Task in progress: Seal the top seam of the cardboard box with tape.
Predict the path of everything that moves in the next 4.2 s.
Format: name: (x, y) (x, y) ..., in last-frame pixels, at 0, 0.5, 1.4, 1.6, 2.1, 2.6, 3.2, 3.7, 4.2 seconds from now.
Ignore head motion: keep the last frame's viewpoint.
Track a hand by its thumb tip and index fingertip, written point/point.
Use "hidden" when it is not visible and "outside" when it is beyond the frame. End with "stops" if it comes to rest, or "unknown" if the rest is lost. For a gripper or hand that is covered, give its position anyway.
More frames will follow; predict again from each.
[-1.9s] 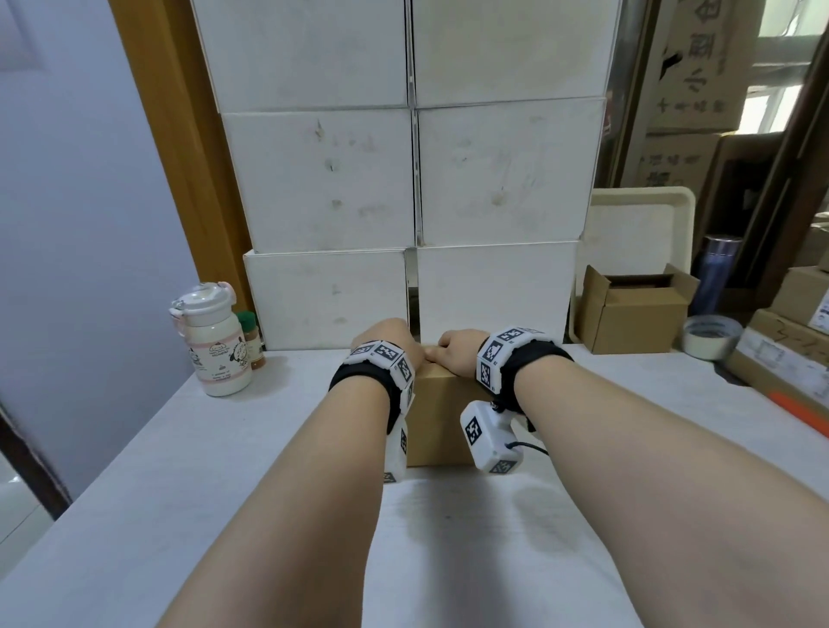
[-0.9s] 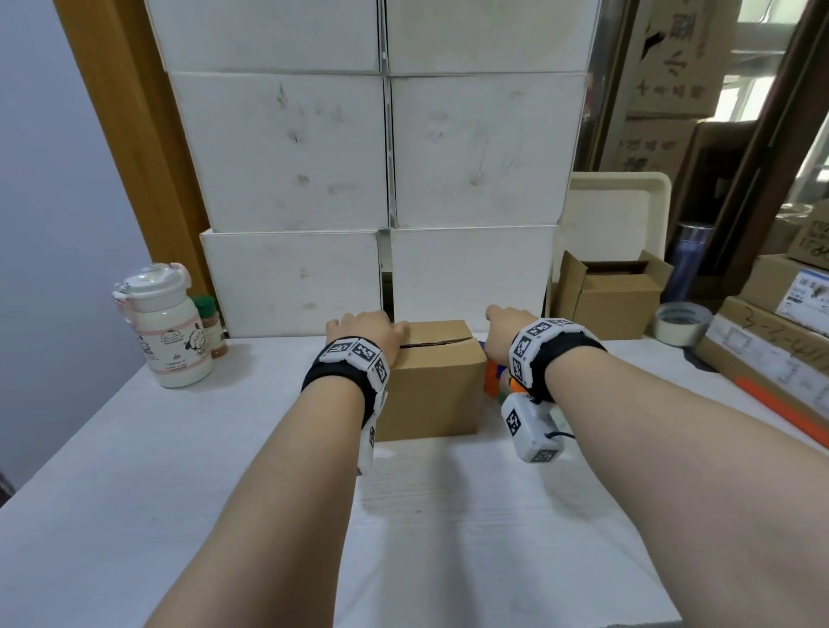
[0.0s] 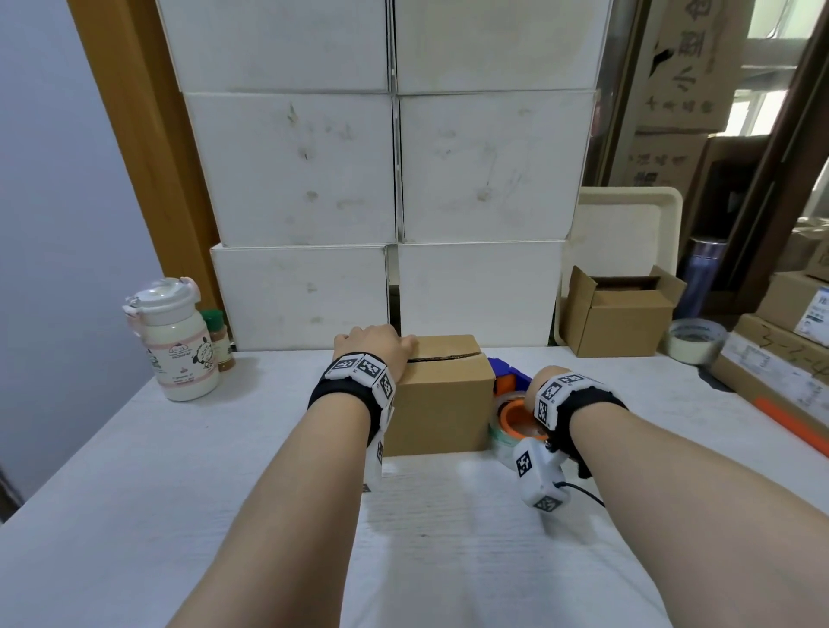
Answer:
small closed brown cardboard box: (431, 396) (424, 390) (402, 400) stops
blue and orange tape dispenser with tape roll: (514, 405) (498, 292) (422, 320) (422, 320) (420, 322) (420, 321) (415, 322) (413, 323) (403, 324)
left hand: (407, 334)/(393, 351) (407, 336)/(395, 351) (354, 337)/(363, 336) (352, 337)/(360, 334) (353, 320)/(361, 331) (348, 313)/(360, 318) (336, 317)/(348, 323) (343, 342)/(345, 344) (337, 341)/(344, 346)
right hand: (518, 408)/(532, 393) (516, 280)/(509, 284) (441, 306)/(409, 286) (439, 306)/(408, 287) (436, 307)/(412, 290) (436, 307)/(413, 290) (429, 309)/(407, 291) (428, 309)/(401, 293) (419, 303)/(388, 294)

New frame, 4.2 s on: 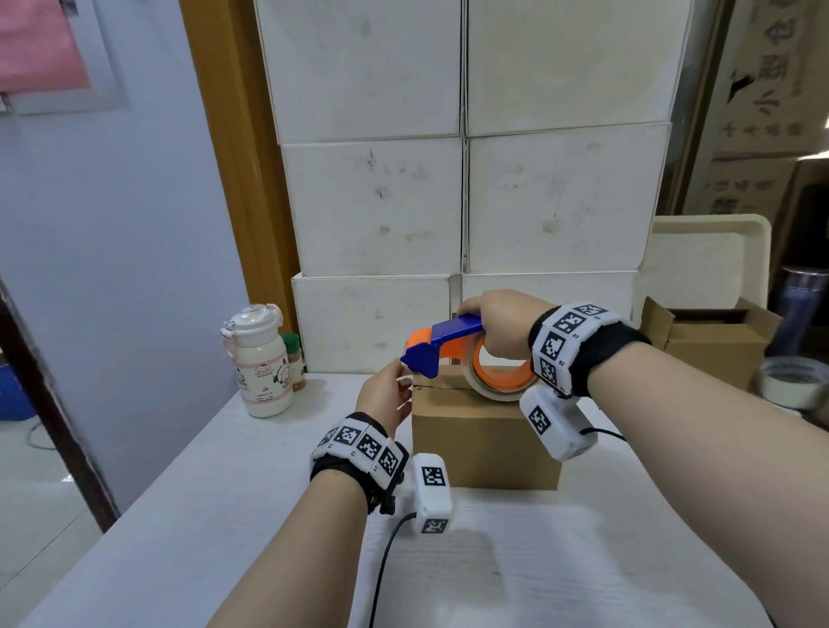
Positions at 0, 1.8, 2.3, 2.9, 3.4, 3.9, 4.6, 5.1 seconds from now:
small closed brown cardboard box: (486, 431) (486, 431) (486, 431) (486, 431) (486, 431) (486, 431) (486, 431) (544, 443)
blue and orange tape dispenser with tape roll: (473, 354) (473, 364) (492, 355) (499, 360) (502, 357) stops
right hand: (490, 333)/(458, 323) (487, 341)/(467, 341) (514, 331)/(488, 332) (516, 338)/(493, 336) (526, 336)/(499, 332) (525, 338)/(496, 332) (528, 343)/(500, 332) (529, 336)/(494, 326)

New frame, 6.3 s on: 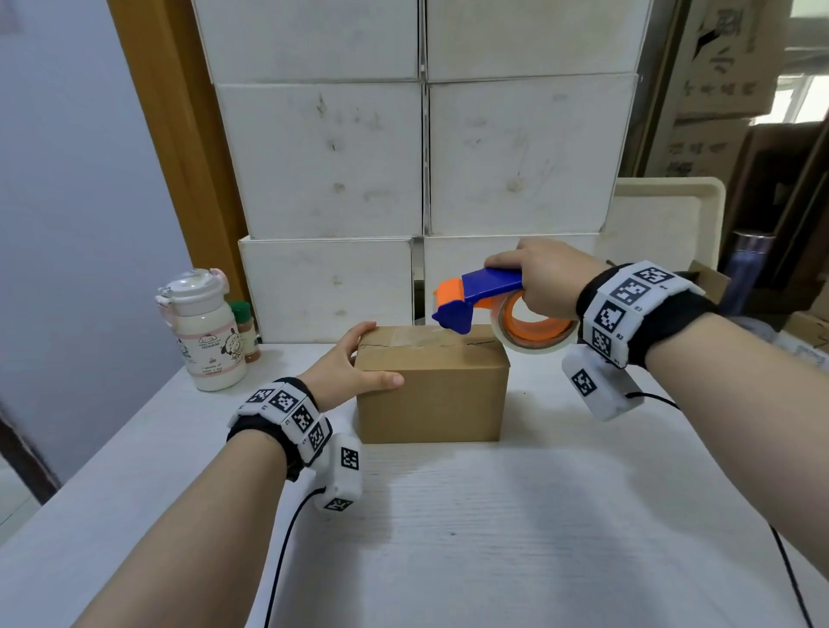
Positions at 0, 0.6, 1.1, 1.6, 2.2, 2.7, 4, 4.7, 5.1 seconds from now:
blue and orange tape dispenser with tape roll: (508, 306) (513, 320) (512, 319) (512, 320) (512, 321) (512, 321) (521, 327) (523, 331) (505, 332)
left hand: (405, 382)/(380, 324) (401, 380)/(380, 325) (370, 316)/(378, 328) (372, 335)/(372, 335) (377, 342)/(381, 351) (394, 344)/(396, 353) (414, 330)/(396, 315) (434, 328)/(429, 337) (417, 332)/(406, 317)
right hand: (528, 279)/(481, 266) (529, 294)/(483, 279) (527, 295)/(483, 277) (527, 298)/(485, 278) (525, 299)/(484, 281) (527, 300)/(484, 286) (544, 305)/(496, 286) (541, 307)/(501, 294) (525, 312)/(484, 287)

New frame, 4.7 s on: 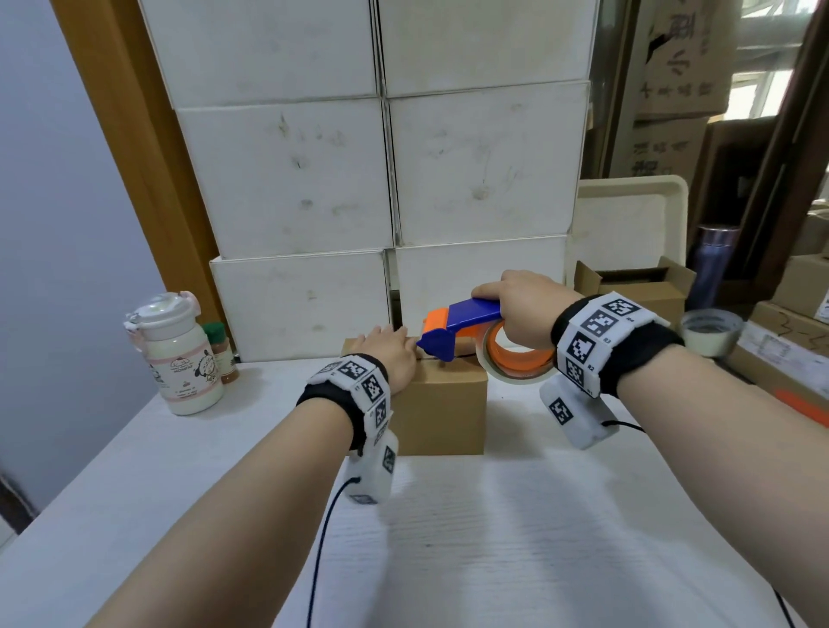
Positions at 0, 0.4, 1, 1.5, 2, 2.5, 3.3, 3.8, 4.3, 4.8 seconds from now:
small closed brown cardboard box: (417, 398) (399, 401) (377, 397) (377, 397) (377, 397) (372, 394) stops
blue and orange tape dispenser with tape roll: (491, 337) (474, 339) (496, 334) (498, 339) (499, 351) (502, 353) (511, 348) (510, 343) (508, 332) (511, 362)
left hand: (405, 338)/(402, 348) (389, 343)/(380, 329) (391, 348)/(355, 327) (373, 343)/(353, 327) (386, 347)/(360, 322) (405, 339)/(396, 337) (418, 343)/(387, 326) (423, 347)/(386, 327) (411, 337)/(384, 325) (430, 346)/(385, 325)
right hand: (507, 312)/(468, 301) (491, 318)/(451, 296) (511, 314)/(469, 298) (516, 317)/(472, 302) (519, 330)/(476, 311) (519, 336)/(479, 314) (534, 327)/(484, 308) (532, 325)/(486, 300) (529, 309)/(482, 290) (534, 346)/(488, 320)

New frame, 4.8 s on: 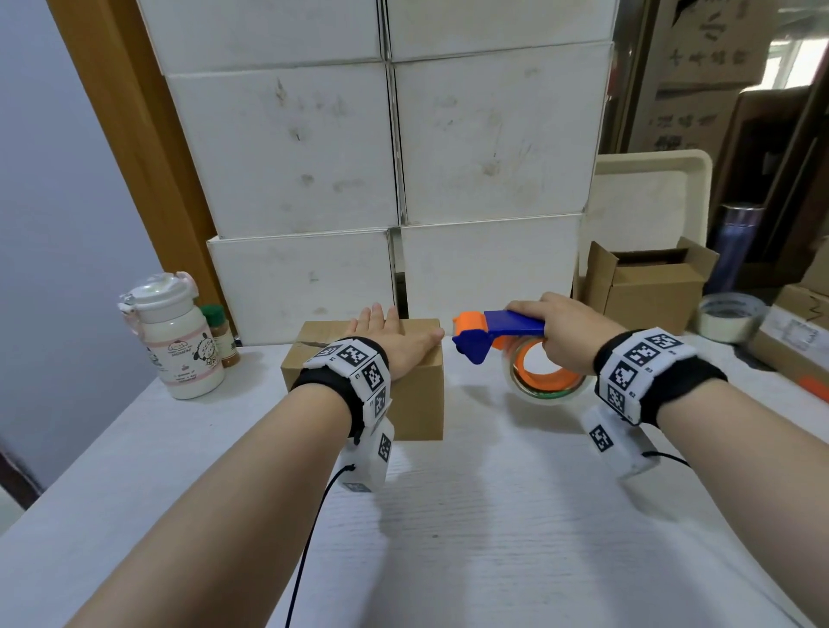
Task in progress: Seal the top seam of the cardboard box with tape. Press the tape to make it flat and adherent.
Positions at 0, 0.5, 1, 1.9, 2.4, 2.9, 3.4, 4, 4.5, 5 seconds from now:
small closed brown cardboard box: (370, 381) (374, 382) (382, 381) (357, 379) (353, 377) (356, 376) (361, 373) (359, 379) (374, 375) (374, 375)
blue and orange tape dispenser with tape roll: (522, 347) (515, 339) (525, 339) (493, 343) (495, 345) (482, 335) (472, 324) (464, 333) (518, 350) (511, 384)
left hand: (438, 330)/(390, 308) (444, 331)/(392, 309) (443, 318)/(393, 310) (375, 327)/(359, 312) (413, 319)/(392, 310) (428, 324)/(398, 324) (430, 316)/(406, 340) (433, 320)/(398, 338) (398, 261)/(393, 286) (392, 266)/(399, 276)
right hand: (548, 330)/(499, 302) (529, 317)/(483, 293) (553, 322)/(500, 293) (497, 334)/(469, 295) (510, 331)/(468, 305) (490, 315)/(457, 293) (471, 296)/(445, 286) (469, 317)/(451, 308) (540, 346)/(548, 346) (526, 397)/(539, 377)

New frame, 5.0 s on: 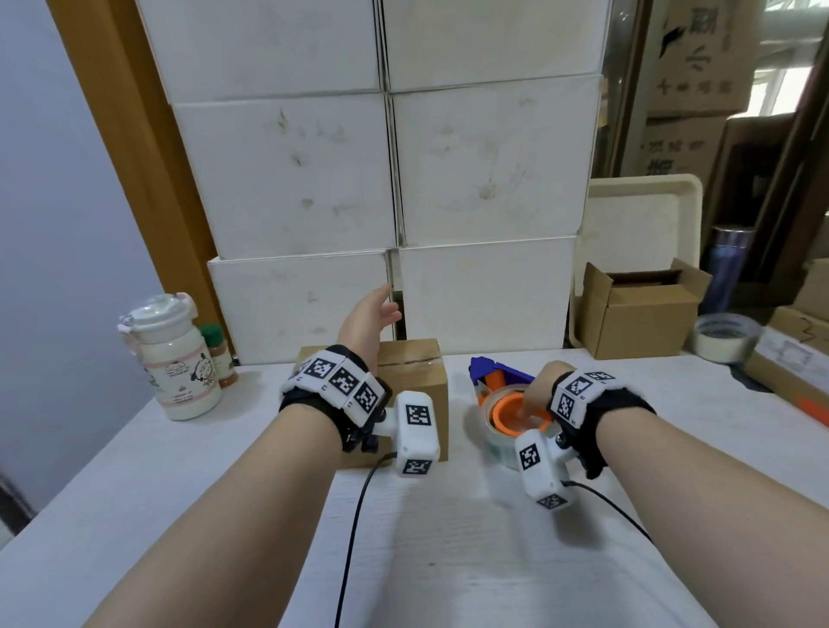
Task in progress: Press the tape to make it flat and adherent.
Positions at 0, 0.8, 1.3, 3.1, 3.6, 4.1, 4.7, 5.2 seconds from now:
blue and orange tape dispenser with tape roll: (508, 405) (477, 408) stops
left hand: (390, 288)/(396, 298) (389, 305)/(399, 293) (351, 346)/(328, 341) unknown
right hand: (524, 419)/(536, 398) (427, 339)/(451, 377) (440, 344)/(457, 366) (464, 340)/(461, 361) (425, 346)/(448, 365) (448, 349)/(453, 366) (379, 344)/(410, 357) (386, 345)/(453, 340)

